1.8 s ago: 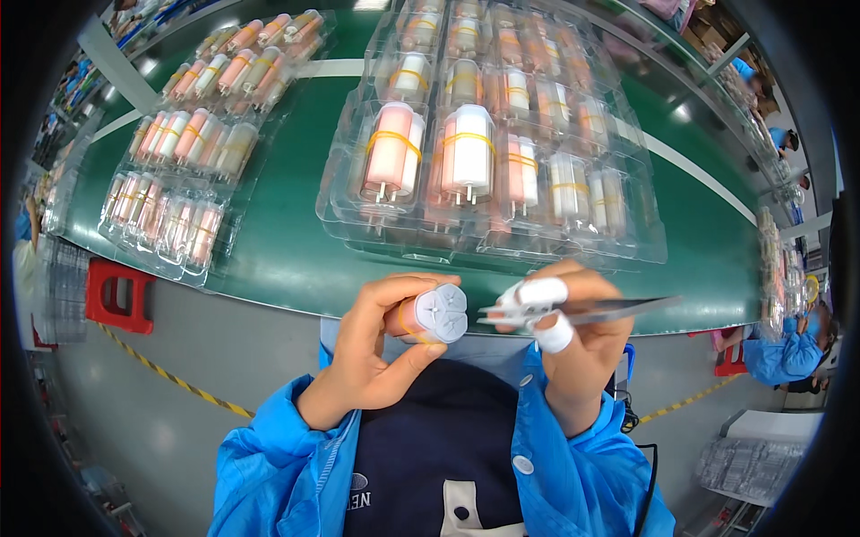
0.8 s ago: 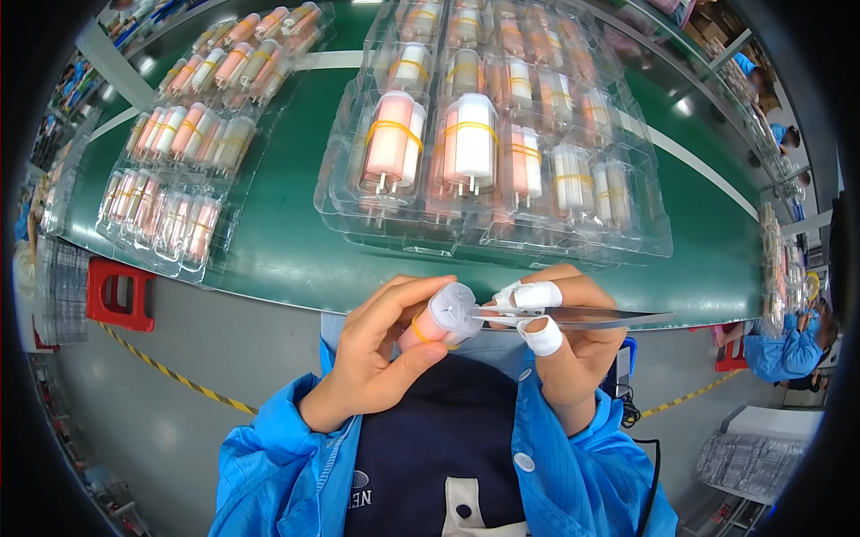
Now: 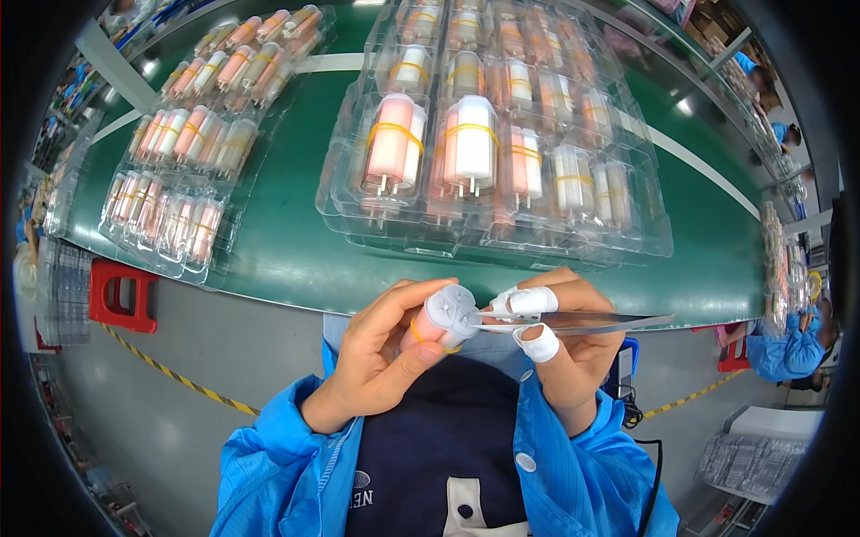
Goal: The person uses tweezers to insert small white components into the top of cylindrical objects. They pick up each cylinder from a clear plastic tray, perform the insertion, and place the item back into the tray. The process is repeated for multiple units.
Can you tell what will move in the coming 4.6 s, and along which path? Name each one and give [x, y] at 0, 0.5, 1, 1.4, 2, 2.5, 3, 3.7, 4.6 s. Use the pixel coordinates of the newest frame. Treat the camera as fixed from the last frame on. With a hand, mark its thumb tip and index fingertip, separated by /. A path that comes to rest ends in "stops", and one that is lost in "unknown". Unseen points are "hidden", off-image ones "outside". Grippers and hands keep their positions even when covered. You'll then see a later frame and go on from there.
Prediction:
metal tweezers: [570, 322] [567, 324] [552, 326] [551, 327] [548, 325] [559, 294] [560, 310] [559, 311] [537, 259]
left hand: [444, 351]/[449, 282] [460, 348]/[422, 313] [449, 332]/[423, 308] [446, 329]/[426, 307] [438, 326]/[423, 306] [457, 333]/[439, 286] [457, 340]/[442, 281] [457, 342]/[442, 287] [450, 341]/[449, 302]
right hand: [512, 334]/[518, 300] [513, 329]/[520, 297] [487, 335]/[493, 306] [485, 331]/[488, 306] [477, 324]/[475, 307] [495, 306]/[496, 290] [495, 314]/[498, 289] [492, 317]/[492, 294] [485, 298]/[480, 283]

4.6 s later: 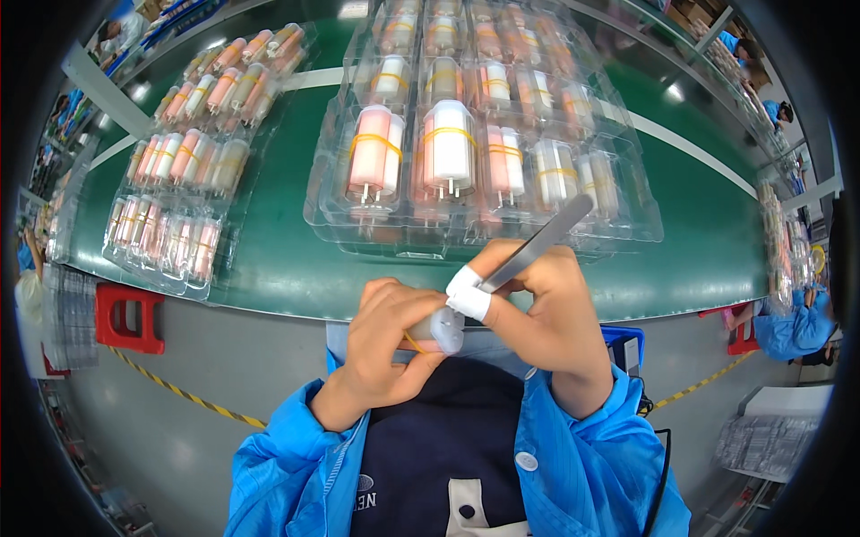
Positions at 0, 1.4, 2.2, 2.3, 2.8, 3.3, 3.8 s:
metal tweezers: [524, 255] [540, 314] [535, 315] [536, 315] [551, 300] [550, 301] [545, 309]
rubber-banded bundle of three cylinders: [431, 330] [431, 314] [424, 312] [424, 311] [430, 318] stops
left hand: [447, 342]/[441, 303] [439, 326]/[420, 296] [427, 323]/[417, 295] [427, 323]/[418, 295] [446, 332]/[421, 295] stops
right hand: [475, 297]/[469, 282] [473, 321]/[475, 296] [463, 317]/[458, 304] [463, 317]/[457, 304] [485, 308]/[488, 285] [483, 311]/[483, 287] [476, 312]/[474, 295]

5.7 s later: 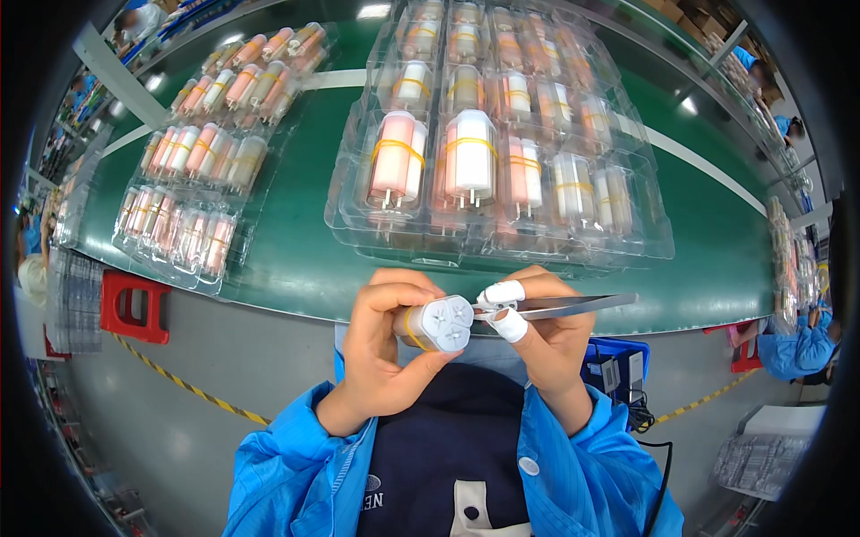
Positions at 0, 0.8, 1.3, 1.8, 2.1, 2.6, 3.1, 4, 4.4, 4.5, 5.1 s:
metal tweezers: [555, 307] [555, 328] [550, 350] [548, 345] [544, 336] [544, 329] stops
left hand: [462, 352]/[426, 295] [456, 351]/[429, 284] [456, 354]/[443, 296] [456, 354]/[437, 294] [459, 356]/[427, 289] [460, 355]/[424, 301] [451, 343]/[419, 303] [455, 339]/[419, 307] [456, 338]/[423, 307] [456, 338]/[424, 307] [443, 341]/[403, 307]
right hand: [493, 322]/[496, 294] [486, 345]/[497, 315] [478, 369]/[487, 341] [477, 363]/[485, 334] [479, 356]/[486, 322] [475, 351]/[482, 317] [473, 353]/[478, 321] [473, 354]/[477, 322] [474, 353]/[479, 321] [474, 353]/[479, 321] [480, 341]/[487, 314]

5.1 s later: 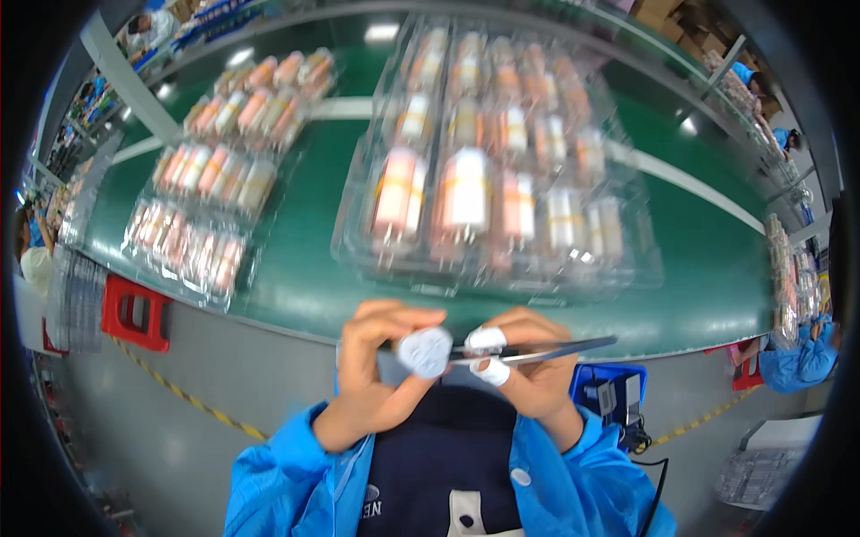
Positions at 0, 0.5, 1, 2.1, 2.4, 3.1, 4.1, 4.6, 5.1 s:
metal tweezers: [532, 352] [544, 337] [545, 342] [528, 330] [574, 357] [536, 363] [533, 358] [534, 353] [544, 350]
rubber-banded bundle of three cylinders: [422, 352] [471, 288] [526, 209] stops
rubber-banded bundle of three cylinders: [219, 170] [219, 170] hidden [294, 257] [433, 357] stops
left hand: [438, 363]/[401, 331] [550, 226]/[545, 176] [275, 167]/[269, 148] [282, 277]/[270, 231] [429, 385]/[433, 328] [441, 383]/[439, 330] [440, 382]/[439, 330] [438, 375]/[441, 330] [431, 379]/[436, 331]
right hand: [473, 364]/[480, 339] [490, 349]/[492, 330] [494, 347]/[500, 332] [484, 333]/[487, 320] [519, 370]/[532, 334] [474, 373]/[483, 344] [477, 366]/[480, 343] [469, 360]/[468, 344] [481, 357]/[485, 332]

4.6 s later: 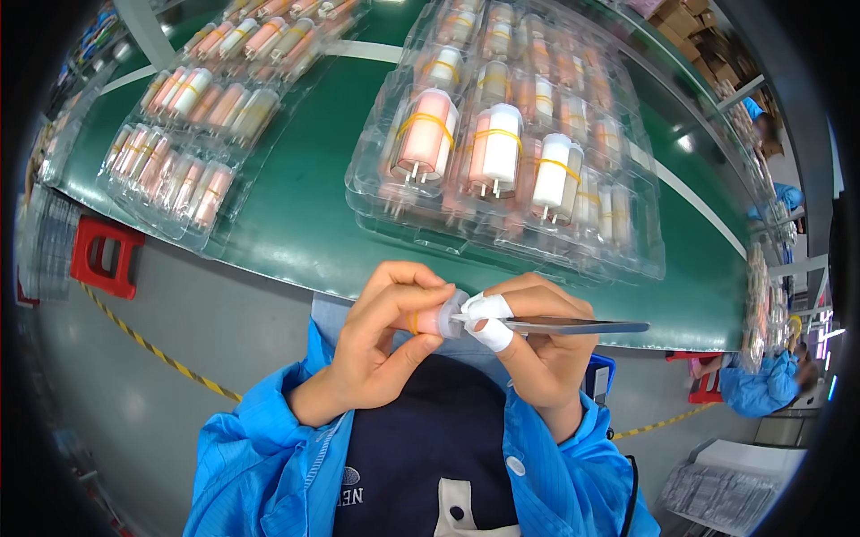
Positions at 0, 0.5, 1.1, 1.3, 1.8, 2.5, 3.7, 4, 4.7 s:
metal tweezers: [552, 325] [562, 322] [559, 320] [557, 322] [560, 322] [560, 329] [559, 326] [561, 309] [561, 309]
left hand: [439, 340]/[450, 291] [434, 343]/[445, 291] [432, 344]/[445, 291] [431, 344]/[445, 292] [435, 347]/[447, 293] [433, 344]/[444, 286] [425, 341]/[441, 282] [432, 338]/[443, 280] [446, 344]/[448, 257]
right hand: [480, 325]/[483, 307] [494, 323]/[503, 297] [495, 319]/[499, 300] [491, 319]/[494, 302] [491, 319]/[491, 306] [488, 318]/[493, 300] [483, 314]/[486, 296] [486, 309]/[488, 287] [501, 313]/[513, 283]

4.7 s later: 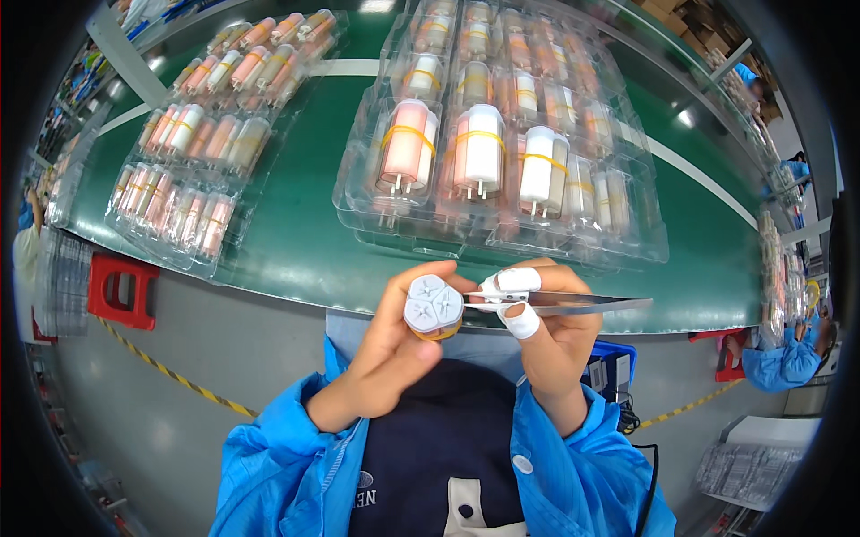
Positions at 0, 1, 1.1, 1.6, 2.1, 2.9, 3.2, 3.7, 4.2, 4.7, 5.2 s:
metal tweezers: [559, 303] [553, 321] [554, 321] [556, 318] [556, 308] [567, 308] [563, 311] [566, 313] [562, 316] [566, 311] [570, 316]
rubber-banded bundle of three cylinders: [433, 307] [442, 314] [442, 312] [444, 314] [444, 311] [447, 324] [443, 324] [442, 325] [452, 326] [443, 312] [448, 309]
left hand: [447, 348]/[442, 263] [451, 335]/[446, 287] [450, 335]/[446, 287] [449, 333]/[447, 287] [446, 332]/[452, 284] [460, 352]/[453, 294] [459, 352]/[451, 295] [457, 353]/[451, 295] [457, 349]/[461, 298] [465, 343]/[447, 271] [463, 336]/[453, 287]
right hand: [499, 313]/[507, 282] [482, 326]/[486, 300] [481, 325]/[487, 299] [488, 323]/[495, 301] [482, 315]/[480, 298] [499, 315]/[505, 293] [497, 319]/[501, 295] [500, 319]/[504, 297] [498, 315]/[490, 306] [502, 325]/[509, 294] [508, 323]/[518, 292]

